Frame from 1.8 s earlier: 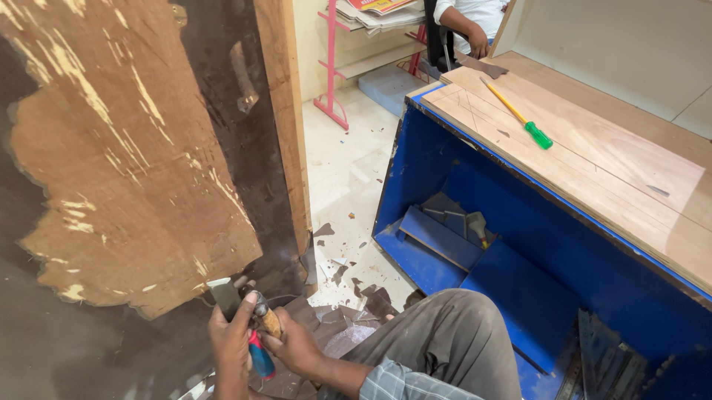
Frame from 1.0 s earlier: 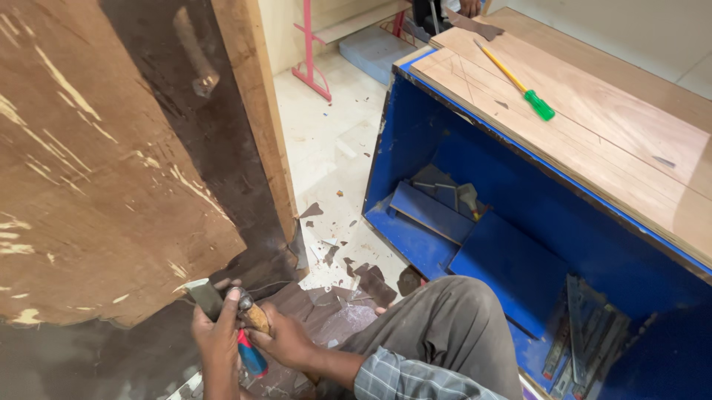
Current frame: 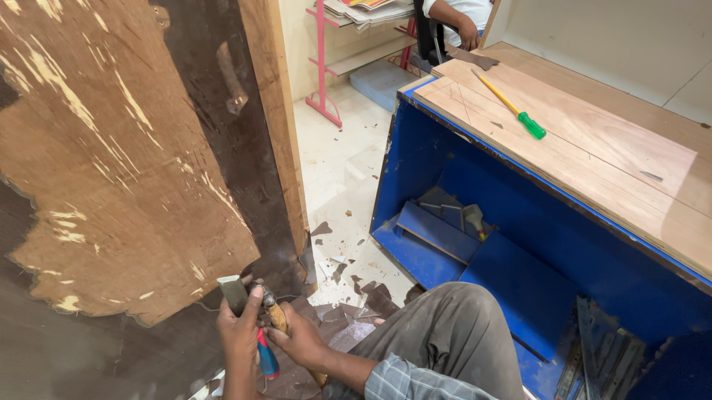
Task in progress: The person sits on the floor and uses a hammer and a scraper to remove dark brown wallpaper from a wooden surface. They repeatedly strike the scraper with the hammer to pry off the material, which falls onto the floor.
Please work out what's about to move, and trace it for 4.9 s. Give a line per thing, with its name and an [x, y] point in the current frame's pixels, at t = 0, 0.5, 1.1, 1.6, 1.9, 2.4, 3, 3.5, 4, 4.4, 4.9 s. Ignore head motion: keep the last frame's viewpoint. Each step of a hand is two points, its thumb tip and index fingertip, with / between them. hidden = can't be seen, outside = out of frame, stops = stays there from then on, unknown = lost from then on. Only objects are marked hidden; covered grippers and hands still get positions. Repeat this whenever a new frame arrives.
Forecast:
chisel scraper with blue and red handle: [251, 326] [254, 322] [250, 323] [251, 324] [251, 324] [252, 322] [263, 320] [266, 319] [262, 318] stops
left hand: [258, 290]/[249, 279] [260, 286]/[248, 278] [256, 291]/[244, 283] [258, 289]/[249, 277] [257, 289]/[247, 277] [260, 290]/[246, 281] [272, 290]/[260, 278] stops
right hand: [267, 331]/[274, 314] [269, 329]/[276, 312] [266, 333]/[273, 316] [267, 331]/[273, 313] [266, 331]/[273, 312] [275, 336]/[284, 323] [265, 276]/[267, 273] [265, 269]/[269, 271] [271, 269]/[266, 265] [277, 273]/[264, 271] [277, 273]/[264, 270]

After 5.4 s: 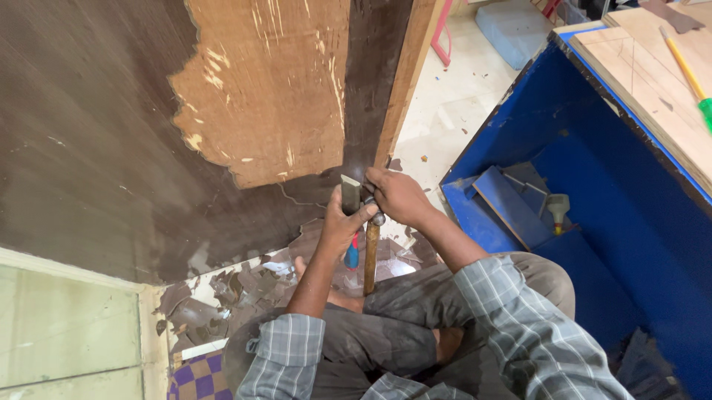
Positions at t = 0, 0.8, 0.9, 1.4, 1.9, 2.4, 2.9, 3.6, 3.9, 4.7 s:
chisel scraper with blue and red handle: [352, 221] [353, 224] [353, 224] [352, 224] [354, 223] [354, 224] [355, 224] [353, 223] [352, 222] [368, 221]
left hand: [375, 207]/[361, 183] [375, 206]/[363, 185] [375, 207]/[362, 183] [374, 206]/[360, 183] [375, 206]/[362, 181] [377, 208]/[362, 181] [377, 206]/[364, 185] [374, 206]/[361, 183] [376, 205]/[363, 185] [387, 207]/[378, 190]
right hand: [375, 186]/[373, 183] [377, 187]/[374, 183] [378, 187]/[372, 183] [376, 188]/[374, 182] [380, 188]/[377, 182] [379, 188]/[378, 185] [381, 189]/[377, 184] [379, 188]/[379, 183] [386, 187]/[384, 180] [359, 264]/[354, 250]

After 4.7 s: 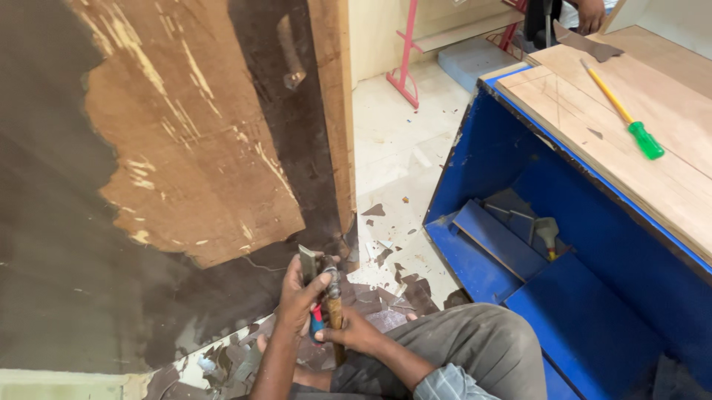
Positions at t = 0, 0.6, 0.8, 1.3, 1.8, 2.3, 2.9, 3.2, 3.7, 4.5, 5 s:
chisel scraper with blue and red handle: [313, 292] [330, 265] [328, 263] [328, 258] [326, 271] [246, 99] outside outside outside outside [356, 2]
ball-peen hammer with wooden handle: [336, 316] [349, 301] [350, 297] [364, 292] [377, 285] [406, 244] [409, 243] [410, 238] [412, 239] [422, 223] [473, 178]
left hand: [328, 276]/[321, 257] [332, 280]/[326, 263] [328, 272]/[321, 267] [324, 284]/[336, 259] [321, 278]/[331, 264] [275, 101]/[264, 92] outside outside outside/[327, 0] [375, 19]/outside [374, 36]/outside
right hand: [319, 335]/[314, 319] [329, 312]/[328, 292] [330, 310]/[329, 283] [343, 300]/[339, 275] [356, 283]/[365, 275] [390, 252]/[397, 254] [399, 252]/[396, 250] [400, 253]/[397, 250] [401, 251]/[400, 252] [413, 240]/[411, 234] [459, 207]/[456, 191]

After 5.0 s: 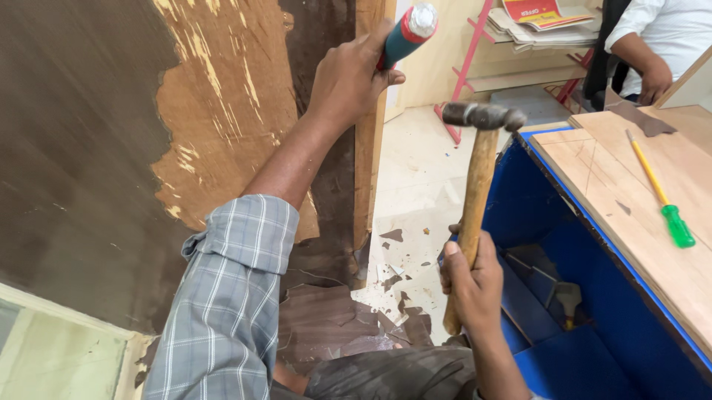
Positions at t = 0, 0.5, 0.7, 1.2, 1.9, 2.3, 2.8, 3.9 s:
ball-peen hammer with wooden handle: [471, 222] [474, 178] [504, 145] [530, 103] [516, 130] [558, 126] [513, 117] [540, 108]
left hand: [406, 78]/[395, 21] [404, 82]/[386, 37] [402, 79]/[385, 28] [401, 77]/[380, 30] [400, 77]/[382, 27] [403, 79]/[387, 26] [402, 78]/[387, 36] [404, 73]/[391, 20]
right hand: [450, 246]/[453, 231] [450, 225]/[459, 202] [466, 212]/[483, 185] [497, 164]/[506, 144] [485, 193]/[499, 165] [511, 192]/[526, 165] [485, 177]/[498, 159] [501, 168]/[513, 149]

